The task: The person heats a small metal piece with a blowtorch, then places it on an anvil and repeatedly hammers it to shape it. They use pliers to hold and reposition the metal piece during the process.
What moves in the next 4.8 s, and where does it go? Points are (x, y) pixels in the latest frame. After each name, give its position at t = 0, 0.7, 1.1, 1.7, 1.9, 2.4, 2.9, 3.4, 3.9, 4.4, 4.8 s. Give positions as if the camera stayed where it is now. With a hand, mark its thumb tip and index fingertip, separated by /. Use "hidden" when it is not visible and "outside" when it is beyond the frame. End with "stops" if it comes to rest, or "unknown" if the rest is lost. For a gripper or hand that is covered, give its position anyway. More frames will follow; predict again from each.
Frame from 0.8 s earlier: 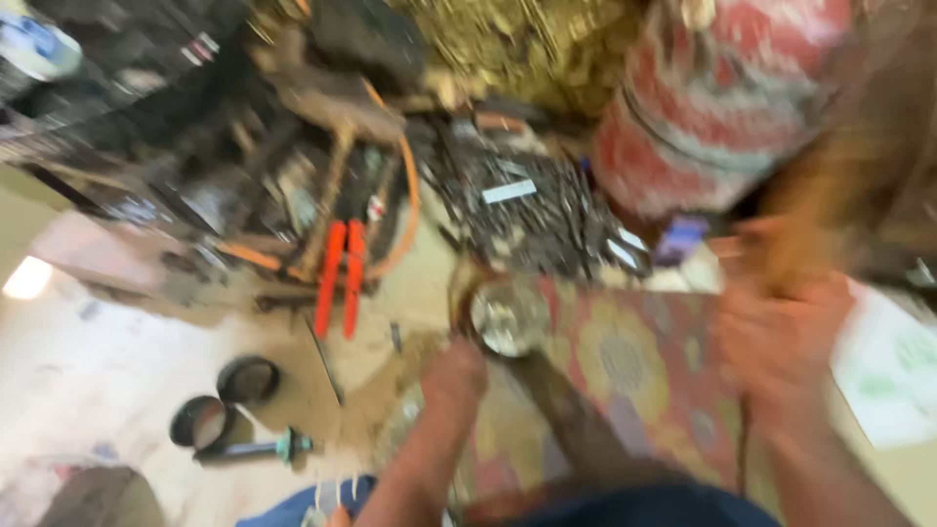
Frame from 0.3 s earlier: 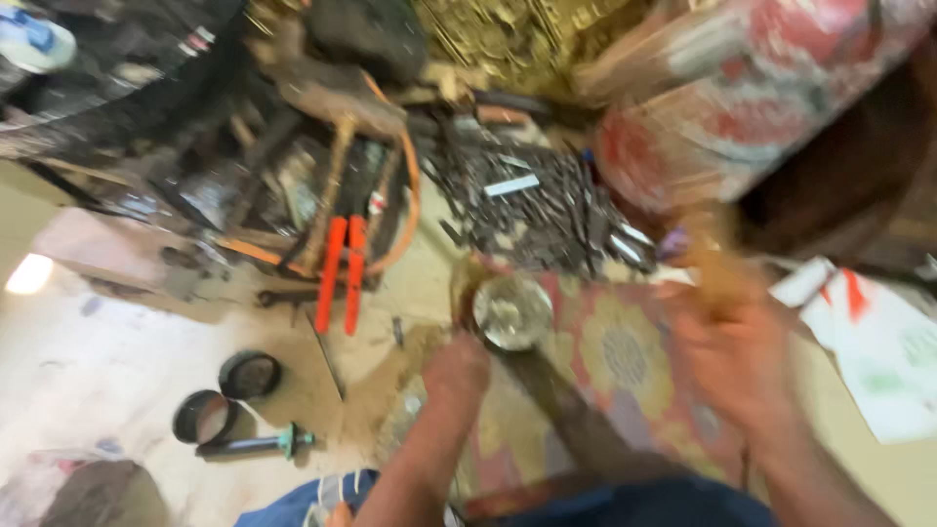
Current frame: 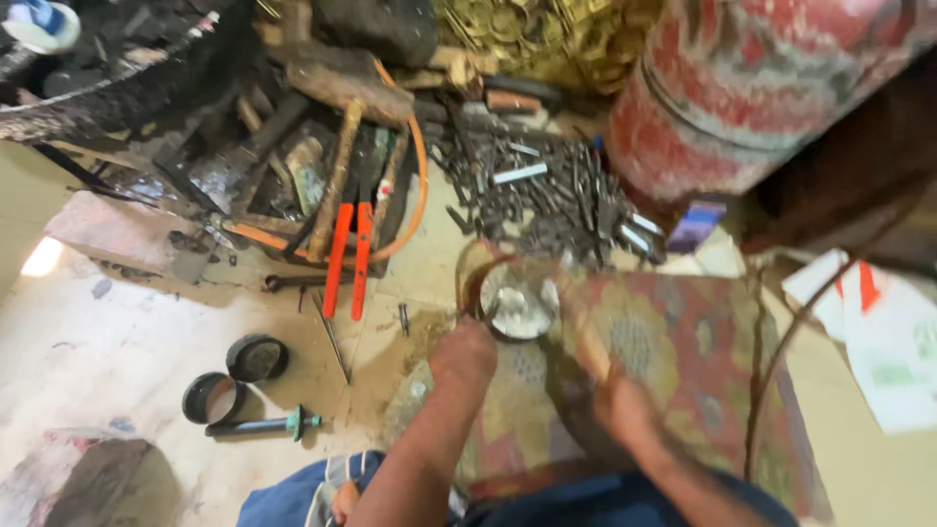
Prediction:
wooden-handled steel hammer: (577, 331) (798, 179) (594, 283) (753, 178) (803, 264) (873, 263) (922, 263) outside (645, 318) (598, 398) (600, 397)
blue-handled pliers: (479, 329) (478, 329) (483, 322) (483, 328) (480, 329) (481, 329) (481, 329) (481, 329) (476, 332) (498, 378) (477, 347)
small flat silvery metal piece: (511, 305) (513, 301) (514, 301) (516, 304) (515, 304) (515, 305) (516, 305) (515, 305) (511, 304) (548, 349) (530, 315)
left hand: (475, 331)/(470, 337) (481, 332)/(480, 337) (477, 330)/(471, 334) (479, 331)/(476, 338) (478, 329)/(473, 339) (476, 333)/(468, 336) (475, 330)/(471, 337) (478, 329)/(472, 344) (467, 336)/(462, 337) (510, 391)/(508, 391) (481, 366)/(470, 328)
right hand: (590, 374)/(597, 350) (727, 258)/(739, 240) (615, 360)/(622, 341) (713, 273)/(726, 253) (685, 286)/(698, 288) (707, 303)/(719, 295) (735, 307)/(751, 300) (781, 291)/(795, 277) (640, 408)/(645, 403) (591, 438)/(595, 444) (590, 438)/(594, 443)

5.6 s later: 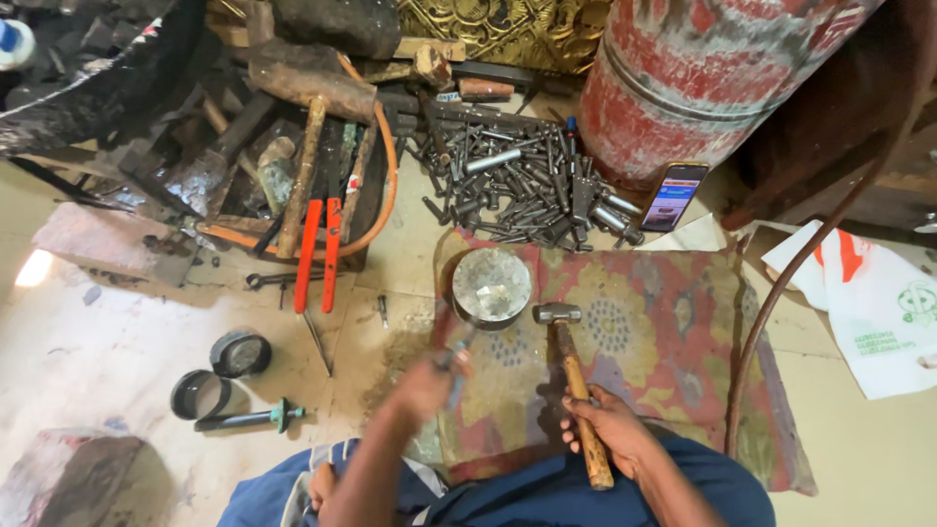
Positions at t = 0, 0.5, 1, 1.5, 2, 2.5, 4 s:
wooden-handled steel hammer: (575, 382) (576, 382) (586, 374) (748, 117) (534, 237) (575, 289) (745, 201)
blue-handled pliers: (452, 356) (488, 344) (476, 337) (346, 327) (373, 366) (474, 306) (482, 311)
small flat silvery metal piece: (493, 299) (495, 300) (484, 298) (359, 273) (401, 312) (501, 281) (502, 284)
left hand: (466, 352)/(464, 378) (500, 344)/(497, 371) (479, 342)/(466, 346) (346, 340)/(340, 345) (373, 390)/(365, 395) (472, 316)/(475, 319) (484, 324)/(487, 329)
right hand: (568, 402)/(567, 396) (564, 400)/(564, 393) (576, 388)/(574, 386) (787, 78)/(762, 109) (518, 293)/(524, 301) (556, 313)/(569, 307) (734, 174)/(748, 151)

